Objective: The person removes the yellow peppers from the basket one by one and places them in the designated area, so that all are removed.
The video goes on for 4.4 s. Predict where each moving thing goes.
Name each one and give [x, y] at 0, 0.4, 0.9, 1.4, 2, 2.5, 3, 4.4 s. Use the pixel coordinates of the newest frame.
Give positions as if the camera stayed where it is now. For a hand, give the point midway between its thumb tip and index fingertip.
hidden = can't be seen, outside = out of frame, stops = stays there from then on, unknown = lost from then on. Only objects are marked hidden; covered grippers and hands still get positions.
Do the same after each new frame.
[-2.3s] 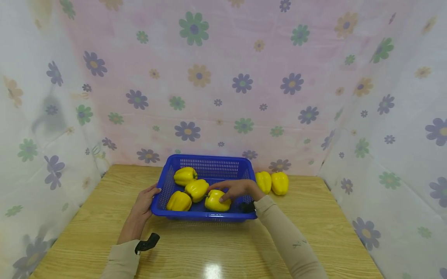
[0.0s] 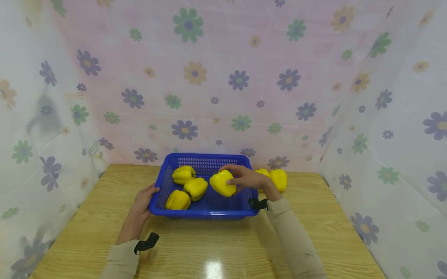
yellow bell pepper: [223, 183] [228, 179] [242, 185] [255, 196] [275, 212] [285, 220] [294, 213] [298, 187]
right hand: [226, 178] [235, 173] [252, 180] [266, 192] [286, 206] [294, 211] [301, 208] [308, 182]

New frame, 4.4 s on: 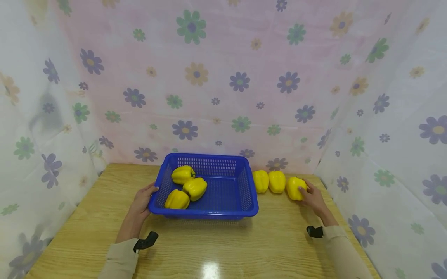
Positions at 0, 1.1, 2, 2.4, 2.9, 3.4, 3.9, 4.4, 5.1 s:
right hand: [306, 183] [304, 178] [294, 168] [269, 166] [234, 174] [223, 168] [216, 164] [212, 173] [202, 183]

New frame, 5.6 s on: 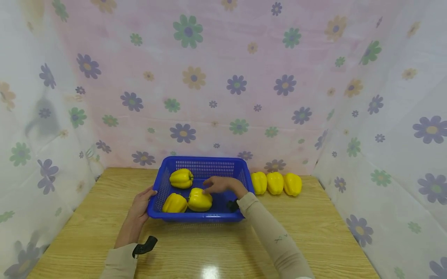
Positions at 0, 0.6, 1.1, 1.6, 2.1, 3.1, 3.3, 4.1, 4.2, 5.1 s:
yellow bell pepper: [200, 200] [201, 202] [207, 201] [209, 201] [207, 190] [207, 178] [208, 176] [221, 177] [224, 179] [254, 194]
right hand: [206, 190] [202, 196] [205, 197] [208, 198] [206, 186] [207, 174] [208, 172] [225, 170] [228, 171] [263, 188]

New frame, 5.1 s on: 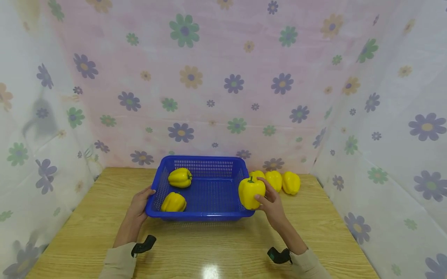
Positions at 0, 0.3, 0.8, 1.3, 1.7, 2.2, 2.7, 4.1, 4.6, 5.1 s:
yellow bell pepper: [251, 193] [267, 198] [265, 208] [262, 205] stops
right hand: [261, 187] [276, 192] [273, 200] [268, 197] [267, 197] [271, 198] [269, 194] [207, 181] [201, 182] [189, 195]

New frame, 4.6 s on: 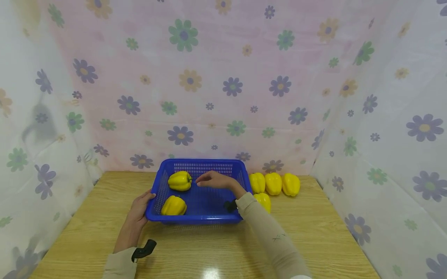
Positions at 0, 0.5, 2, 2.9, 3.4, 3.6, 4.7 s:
yellow bell pepper: [174, 206] [174, 206] [172, 207] [180, 204] [185, 200] [185, 199] [193, 200]
right hand: [200, 185] [189, 198] [180, 204] [185, 199] [190, 196] [188, 193] [193, 201]

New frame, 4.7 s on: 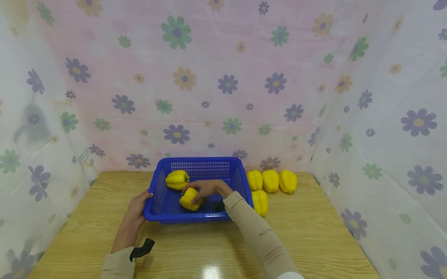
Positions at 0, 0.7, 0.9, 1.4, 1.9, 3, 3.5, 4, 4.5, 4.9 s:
yellow bell pepper: [191, 199] [192, 198] [192, 197] [192, 197] [196, 189] [217, 190] [227, 200] [241, 211] [254, 220] [269, 224]
right hand: [190, 199] [190, 198] [190, 196] [190, 198] [194, 188] [219, 185] [231, 197] [247, 209] [261, 216] [274, 217]

